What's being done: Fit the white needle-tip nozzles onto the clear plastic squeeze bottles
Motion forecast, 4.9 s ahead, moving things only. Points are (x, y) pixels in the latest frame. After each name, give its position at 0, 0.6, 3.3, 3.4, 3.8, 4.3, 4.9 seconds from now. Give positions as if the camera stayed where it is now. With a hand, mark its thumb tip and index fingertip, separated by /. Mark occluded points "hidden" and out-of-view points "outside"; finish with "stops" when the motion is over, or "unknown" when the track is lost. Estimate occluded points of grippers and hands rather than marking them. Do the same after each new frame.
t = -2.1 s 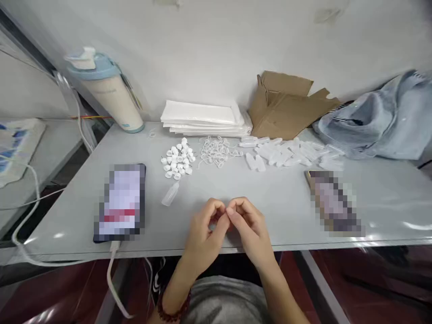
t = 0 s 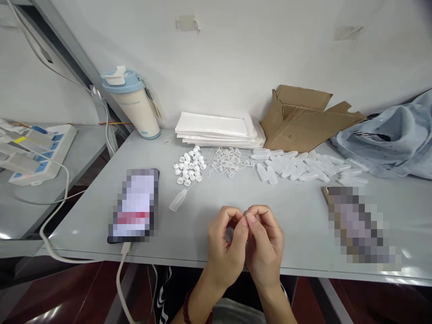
gold-cased smartphone: (356, 225) (356, 225) hidden (423, 197) stops
clear squeeze bottle with nozzle: (178, 201) (178, 201) (178, 201) (178, 201) (178, 201) (199, 199) (227, 196)
left hand: (242, 217)/(244, 230) (240, 216)/(240, 231) (231, 210)/(231, 221) (221, 204)/(221, 215) (192, 193)/(190, 191) (188, 195)/(188, 187) (229, 192)/(232, 187)

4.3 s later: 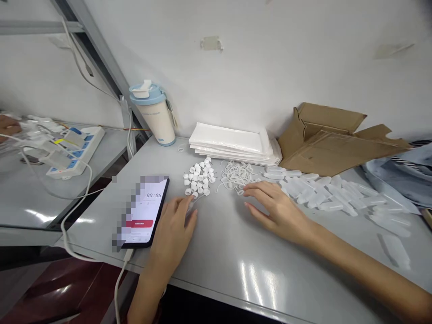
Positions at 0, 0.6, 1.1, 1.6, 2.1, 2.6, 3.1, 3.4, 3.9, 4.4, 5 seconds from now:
black smartphone with lit screen: (144, 212) (144, 212) (144, 212) (146, 179) (145, 174) stops
clear squeeze bottle with nozzle: (203, 214) (231, 216) (237, 215) (242, 233) (235, 242) (232, 241) (212, 232) (194, 223) stops
left hand: (193, 209)/(194, 200) (236, 215)/(239, 209) (211, 226)/(207, 203) (147, 202)/(112, 186) (240, 253)/(241, 221) (232, 242)/(239, 226) (213, 237)/(217, 217) (196, 231)/(199, 207) (193, 224)/(203, 207) (196, 231)/(206, 206) (197, 231)/(204, 211)
right hand: (250, 203)/(241, 198) (228, 225)/(230, 226) (239, 214)/(232, 210) (246, 228)/(238, 222) (238, 231)/(227, 226) (228, 243)/(225, 218) (227, 248)/(219, 221) (242, 225)/(234, 215) (249, 215)/(242, 215) (254, 211)/(249, 212) (254, 213)/(250, 219)

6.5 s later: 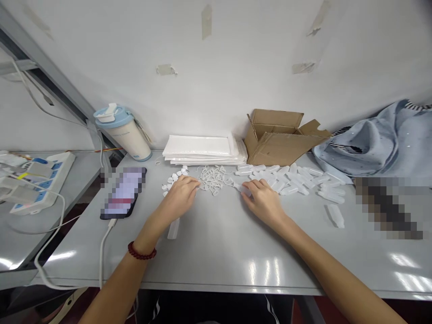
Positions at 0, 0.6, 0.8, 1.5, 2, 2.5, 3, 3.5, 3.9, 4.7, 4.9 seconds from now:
clear plastic squeeze bottle: (246, 191) (215, 202) (214, 207) (215, 206) (222, 205) (212, 216) (203, 227) (180, 228) (176, 228) stops
white needle-tip nozzle: (201, 184) (207, 190) (210, 198) (209, 197) (216, 199) (210, 204) (203, 209) (186, 210) (182, 209) hidden hidden
left hand: (197, 188)/(203, 188) (206, 195)/(209, 190) (207, 200)/(210, 195) (212, 201)/(215, 206) (217, 204)/(219, 207) (223, 226)/(229, 209) (203, 232)/(208, 217) (178, 237)/(188, 217) (176, 236)/(184, 219) (207, 191)/(211, 194) (207, 190)/(210, 193)
right hand: (245, 192)/(242, 187) (217, 208)/(214, 199) (218, 213)/(214, 204) (219, 213)/(216, 204) (221, 215)/(214, 197) (223, 216)/(215, 207) (216, 224)/(210, 211) (224, 206)/(219, 202) (235, 196)/(230, 193) (250, 189)/(247, 182) (251, 190)/(248, 184)

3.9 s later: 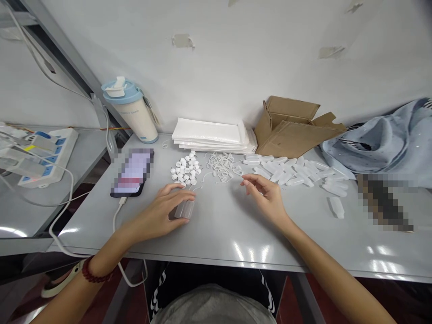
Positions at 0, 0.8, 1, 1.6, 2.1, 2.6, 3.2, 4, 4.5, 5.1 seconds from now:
clear plastic squeeze bottle: (261, 178) (261, 175) (262, 177) (248, 181) (238, 187) (241, 188) (244, 189) (245, 188) (246, 192) (205, 212)
white needle-tip nozzle: hidden (216, 177) (213, 175) (215, 180) (232, 182) (235, 185) (240, 181) (245, 178) (246, 182) (206, 195)
left hand: (186, 216)/(194, 201) (217, 177)/(220, 180) (217, 176)/(219, 179) (225, 176)/(231, 177) (231, 182)/(234, 185) (235, 185)/(240, 188) (235, 185)/(240, 185) (242, 197)/(248, 180) (242, 197)/(250, 181) (201, 221)/(209, 203)
right hand: (246, 182)/(241, 179) (258, 178)/(256, 171) (259, 179)/(256, 173) (245, 186)/(246, 178) (238, 195)/(239, 182) (238, 193)/(236, 183) (243, 185)/(238, 181) (248, 180)/(239, 181) (246, 180)/(236, 185) (247, 179)/(244, 187)

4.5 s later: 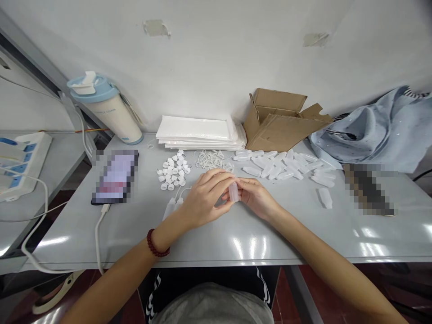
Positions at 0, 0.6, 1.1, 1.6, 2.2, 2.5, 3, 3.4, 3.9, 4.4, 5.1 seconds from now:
clear plastic squeeze bottle: (234, 192) (193, 214) (186, 212) stops
clear plastic squeeze bottle: hidden hidden hidden hidden (252, 171) (247, 173) (222, 187) (225, 187) (227, 191) (228, 192) (224, 202)
white needle-tip nozzle: (234, 180) (195, 196) (189, 195) (188, 197) hidden hidden hidden hidden hidden hidden hidden
white needle-tip nozzle: hidden hidden hidden hidden hidden (205, 174) (216, 183) (220, 184) (224, 183) (225, 183) (220, 190)
left hand: (231, 196)/(238, 179) (190, 224)/(198, 204) (181, 220)/(190, 202) (193, 208)/(196, 188) (207, 175)/(213, 178) (203, 173)/(209, 176) (216, 186)/(220, 183) (217, 186)/(225, 186) (217, 188)/(226, 187) (224, 193)/(228, 185) (222, 206)/(220, 191)
right hand: (234, 178)/(225, 184) (235, 177)/(234, 185) (235, 178)/(234, 185) (248, 168)/(246, 172) (251, 175)/(246, 170) (251, 175)/(243, 172) (224, 195)/(223, 184) (225, 195)/(221, 180) (226, 191)/(223, 182) (227, 188)/(225, 182) (223, 197)/(224, 191)

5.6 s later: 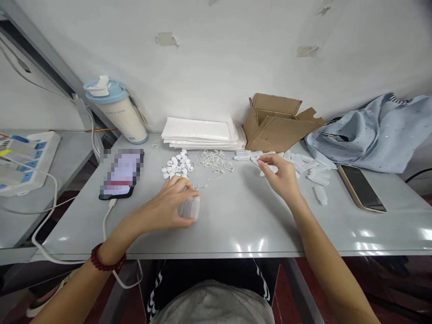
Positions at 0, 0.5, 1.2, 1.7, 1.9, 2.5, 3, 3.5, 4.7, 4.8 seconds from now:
clear plastic squeeze bottle: hidden (265, 170) (266, 172) (265, 172) (258, 173) (242, 177) (237, 180) (235, 183) (235, 189) (234, 190)
white needle-tip nozzle: hidden hidden hidden hidden hidden (231, 177) (223, 180) (226, 179) (237, 177) (236, 179)
left hand: (192, 217)/(199, 200) (190, 214)/(200, 200) (191, 215)/(198, 198) (201, 213)/(202, 187) (212, 184)/(212, 175) (228, 171)/(227, 176) (234, 175)/(226, 187) (233, 175)/(231, 180) (235, 197)/(241, 179) (233, 198)/(239, 182)
right hand: (261, 162)/(258, 162) (281, 172)/(267, 165) (273, 174)/(262, 169) (273, 174)/(259, 172) (266, 175)/(253, 171) (244, 180)/(237, 176) (236, 184)/(230, 175) (235, 188)/(229, 176) (239, 184)/(227, 180) (237, 185)/(225, 184)

